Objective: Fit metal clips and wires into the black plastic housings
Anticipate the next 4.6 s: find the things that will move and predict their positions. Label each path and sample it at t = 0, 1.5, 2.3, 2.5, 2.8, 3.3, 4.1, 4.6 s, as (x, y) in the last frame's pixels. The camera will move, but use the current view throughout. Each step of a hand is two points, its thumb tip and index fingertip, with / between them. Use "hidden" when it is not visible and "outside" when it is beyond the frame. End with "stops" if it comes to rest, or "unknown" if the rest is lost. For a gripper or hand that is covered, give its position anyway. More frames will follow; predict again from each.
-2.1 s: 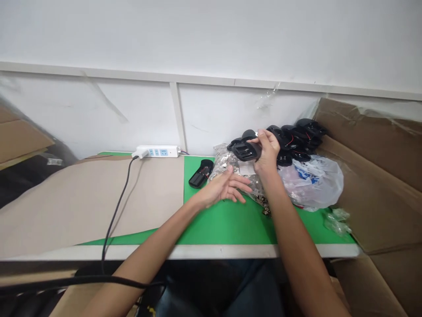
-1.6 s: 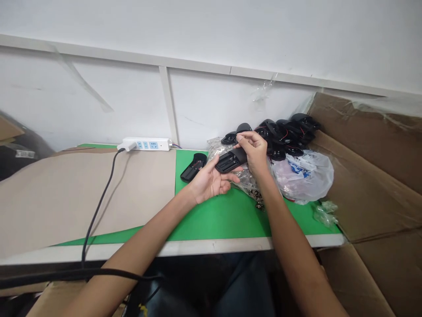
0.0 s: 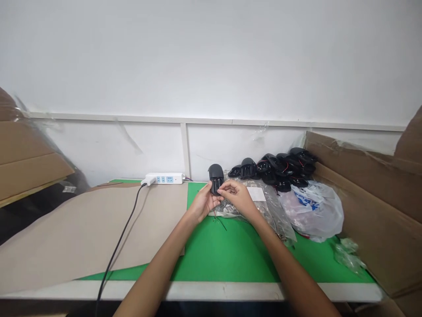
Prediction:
black plastic housing with red wire: (216, 179) (215, 178) (216, 183) (214, 182) (209, 189) (206, 188) (197, 182) (196, 192)
left hand: (214, 181)/(218, 185) (222, 188)/(219, 186) (217, 188)/(216, 188) (212, 183)/(215, 185) (208, 182)/(213, 185) (202, 177)/(211, 185) (218, 186)/(206, 181) (219, 188)/(211, 183)
right hand: (218, 191)/(219, 190) (219, 191)/(219, 190) (220, 195)/(216, 193) (218, 197)/(214, 195) (213, 201)/(210, 200) (213, 201)/(210, 197) (216, 195)/(217, 192) (220, 195)/(217, 192)

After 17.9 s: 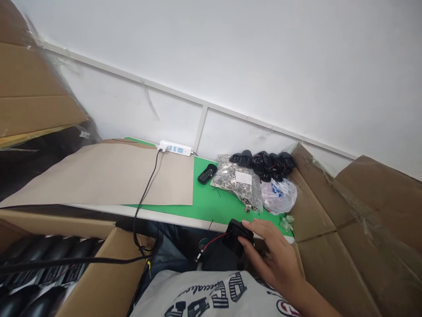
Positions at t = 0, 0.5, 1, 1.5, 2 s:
black plastic housing with red wire: (237, 238) (230, 213) (246, 220) (237, 228) (199, 269)
right hand: (246, 239)/(243, 225) (237, 223)/(236, 217) (249, 238)/(255, 239) (249, 243)/(255, 240) (197, 291)/(187, 294)

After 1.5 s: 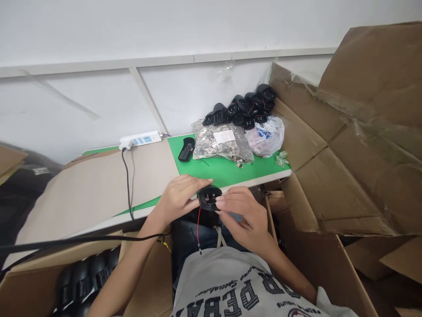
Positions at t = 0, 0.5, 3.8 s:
black plastic housing with red wire: (210, 198) (198, 241) hidden
left hand: (204, 197)/(213, 182) (190, 222)/(195, 215) unknown
right hand: (222, 209)/(217, 208) (201, 258)/(190, 267) unknown

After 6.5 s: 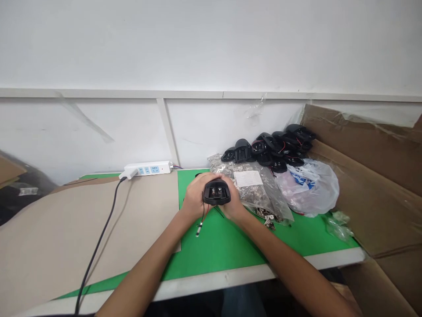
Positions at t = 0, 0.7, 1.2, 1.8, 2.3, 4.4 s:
black plastic housing with red wire: (216, 192) (198, 184) (200, 185) (198, 186) (201, 184) (196, 195)
left hand: (222, 194)/(221, 177) (197, 167)/(204, 165) (181, 169)/(204, 173) (190, 172)/(208, 177) (197, 172)/(207, 176) (212, 211)/(208, 185)
right hand: (220, 174)/(216, 181) (213, 173)/(209, 180) (207, 186)/(200, 185) (207, 189)/(202, 188) (207, 187)/(204, 185) (203, 191)/(203, 197)

